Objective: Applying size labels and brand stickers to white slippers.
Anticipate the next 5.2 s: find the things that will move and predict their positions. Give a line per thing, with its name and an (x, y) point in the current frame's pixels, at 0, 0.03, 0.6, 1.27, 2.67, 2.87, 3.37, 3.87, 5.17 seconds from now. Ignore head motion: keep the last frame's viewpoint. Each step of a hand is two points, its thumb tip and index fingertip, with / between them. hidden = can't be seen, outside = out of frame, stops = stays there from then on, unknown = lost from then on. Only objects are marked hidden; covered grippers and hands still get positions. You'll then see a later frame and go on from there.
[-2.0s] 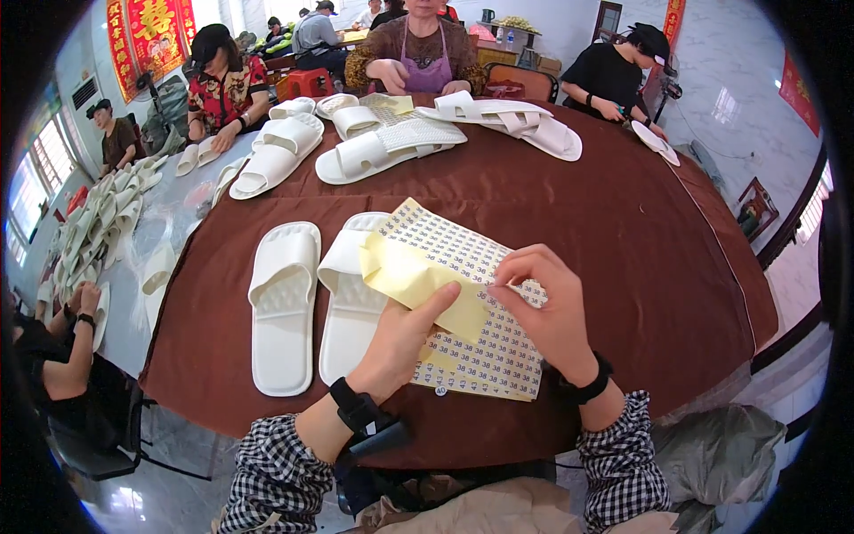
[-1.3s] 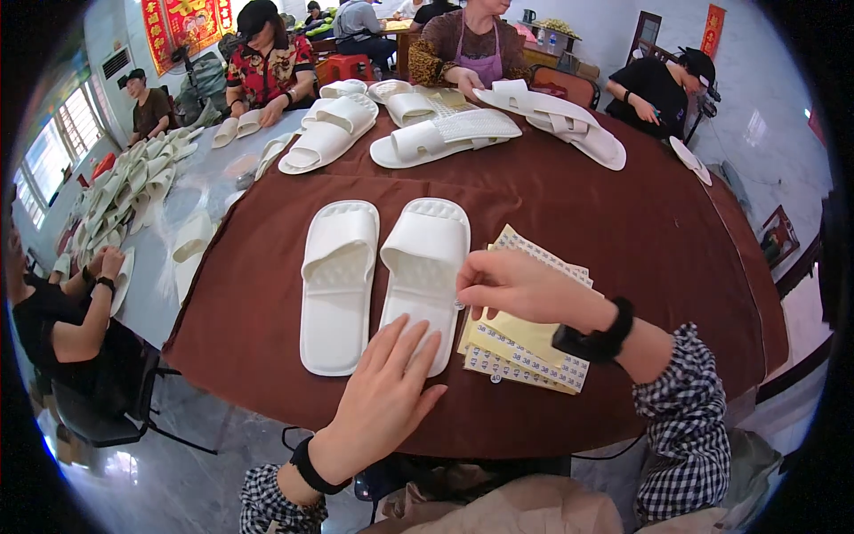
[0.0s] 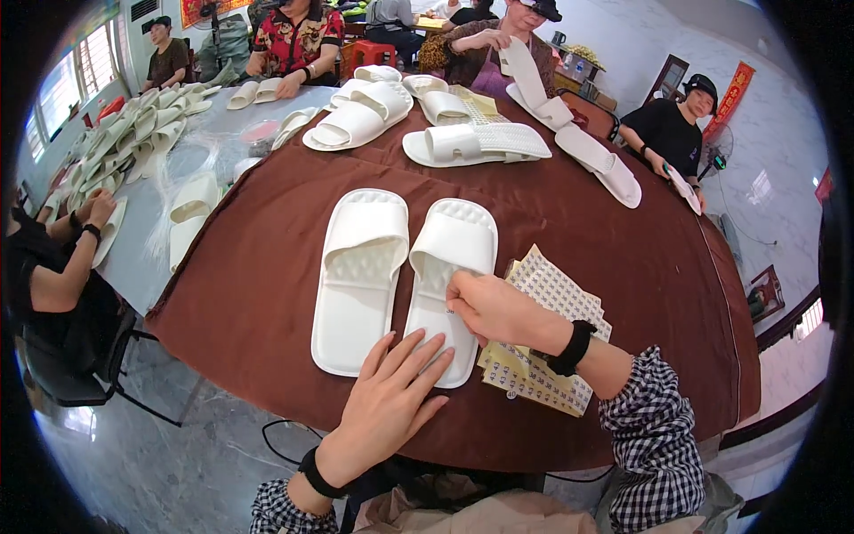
left hand: (443, 400)/(452, 352) (443, 400)/(452, 352) (443, 399)/(453, 351) (442, 397)/(451, 351) (439, 396)/(449, 349) (438, 396)/(449, 350) (432, 393)/(444, 350) (417, 376)/(420, 342) (437, 393)/(442, 370)
right hand: (452, 301)/(457, 303) (453, 302)/(457, 303) (457, 299)/(459, 292) (487, 331)/(459, 313) (488, 337)/(462, 315) (488, 332)/(457, 311) (481, 337)/(455, 311) (533, 342)/(535, 323) (542, 271)/(547, 259)

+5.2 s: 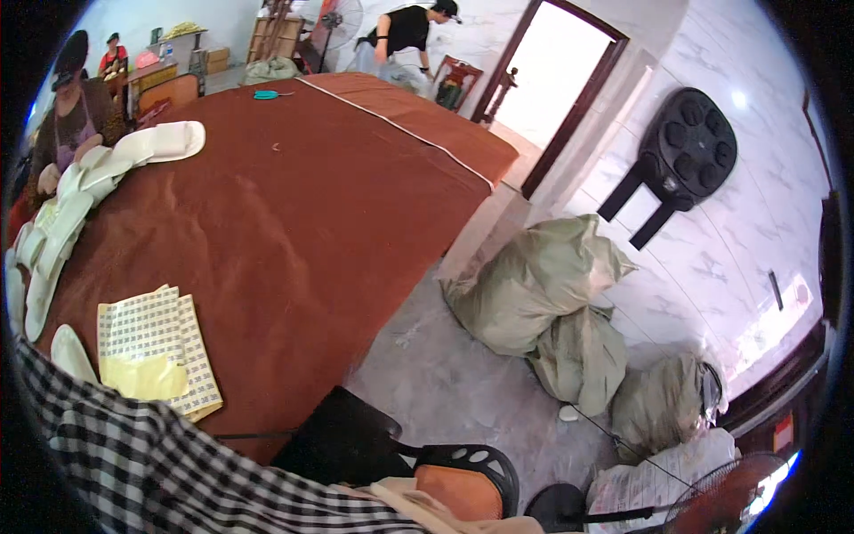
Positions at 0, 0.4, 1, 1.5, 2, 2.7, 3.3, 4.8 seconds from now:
white slipper with textured footbed: (72, 354) (72, 354) (72, 354) (114, 410) (112, 404) (92, 378) (91, 421) hidden
small round size sticker: (106, 432) (106, 432) (106, 432) (106, 432) (105, 439) (76, 413) hidden hidden
left hand: (192, 474)/(181, 453) (143, 492)/(120, 460) (157, 497)/(123, 462) unknown

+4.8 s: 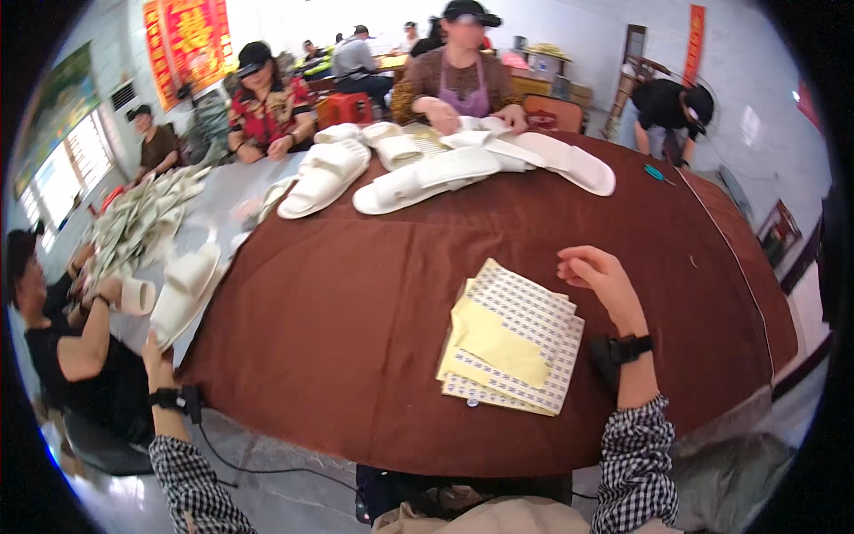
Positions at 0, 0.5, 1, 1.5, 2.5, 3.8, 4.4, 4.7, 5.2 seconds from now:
white slipper with textured footbed: (185, 294) (205, 305) stops
white slipper with textured footbed: (195, 272) (217, 284) stops
white slipper with notched strap: (398, 188) (398, 188) (398, 188) (407, 189) (359, 250) (389, 283) (406, 323) stops
white slipper with notched strap: (454, 167) (454, 167) (454, 167) (466, 170) (436, 235) (444, 236) (456, 226) (478, 152) (436, 308)
left hand: (159, 323)/(165, 322) (196, 294)/(193, 273) (426, 358)/(439, 314) (432, 356)/(432, 313) (321, 248)/(323, 229) (324, 240)/(332, 232) (324, 237)/(352, 243) (340, 244)/(352, 224) (370, 324)/(392, 276)
right hand: (576, 260)/(564, 257) (579, 265)/(568, 263) (534, 227)/(529, 228) (429, 190)/(439, 186) (489, 271)/(481, 240) (511, 246)/(498, 224) (515, 229)/(508, 219) (531, 189)/(524, 181) (493, 242)/(488, 248)

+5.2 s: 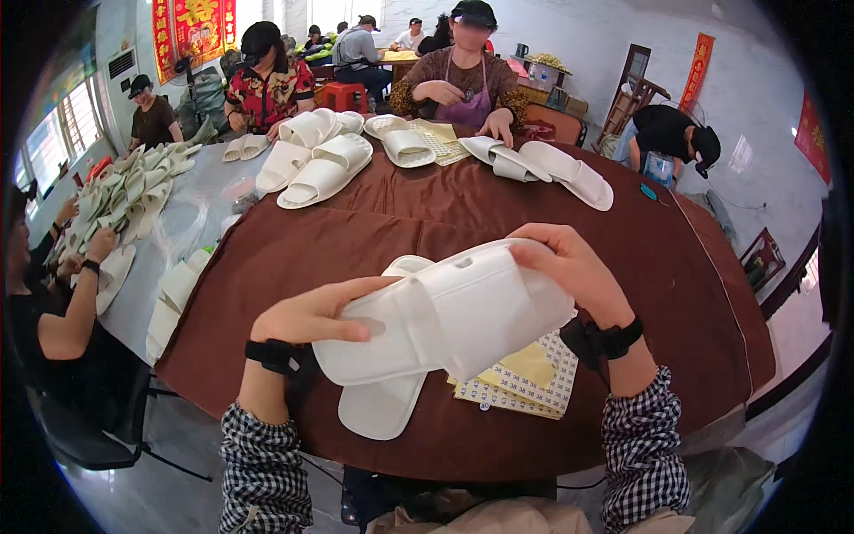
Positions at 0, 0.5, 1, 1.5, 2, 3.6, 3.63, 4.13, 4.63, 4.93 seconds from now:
white slipper with notched strap: (447, 312) (324, 286) (310, 323) (326, 325) stops
partly used yellow size-label sheet: (526, 366) (526, 366) (526, 366) (537, 326) (530, 337) (530, 248) (530, 248) (530, 250) (518, 290) (518, 334)
small round size sticker: hidden hidden hidden hidden hidden (530, 312) (529, 313) (532, 313) (548, 309) (534, 329)
left hand: (380, 328)/(398, 276) (280, 307)/(279, 266) (279, 341)/(273, 306) (329, 380)/(342, 338) (513, 392)/(521, 363) (522, 314)/(519, 286) (522, 315)/(519, 287) (522, 313)/(518, 290) (520, 308)/(523, 329) (507, 438)/(496, 429)
right hand: (513, 247)/(503, 252) (570, 282)/(554, 281) (547, 325)/(554, 290) (565, 288)/(565, 282) (553, 294)/(551, 290) (534, 317)/(540, 304) (534, 317)/(541, 305) (538, 316)/(547, 310) (551, 311)/(554, 304) (538, 325)/(537, 321)

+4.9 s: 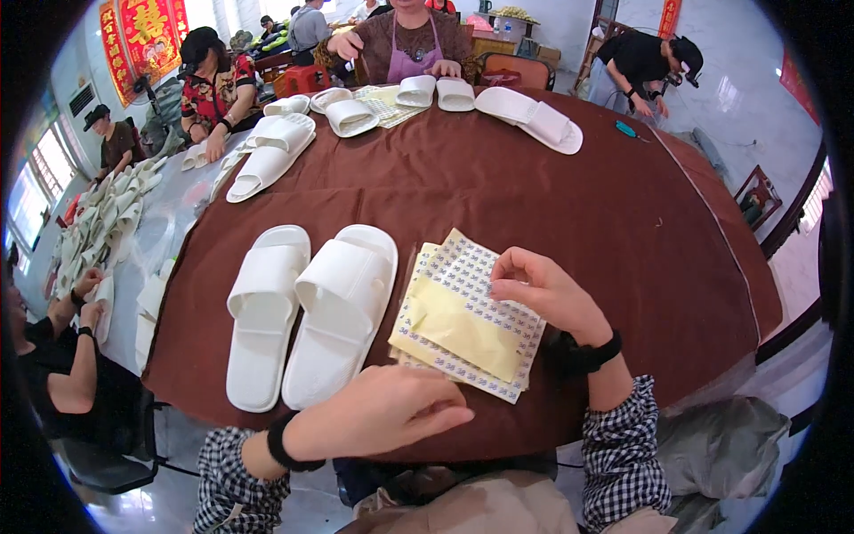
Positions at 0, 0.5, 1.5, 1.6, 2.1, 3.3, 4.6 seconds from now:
small round size sticker: (490, 292) (424, 346) (359, 344) (359, 345) (358, 345) (348, 344) (350, 345)
left hand: (459, 423)/(451, 411) (350, 408)/(336, 356) (379, 405)/(346, 360) (378, 404)/(346, 357) (375, 403)/(350, 351) stops
right hand: (492, 288)/(493, 283) (428, 346)/(434, 338) (359, 334)/(369, 332) (359, 333)/(368, 332) (361, 334)/(366, 333) (384, 359)/(361, 344) (398, 358)/(362, 342)

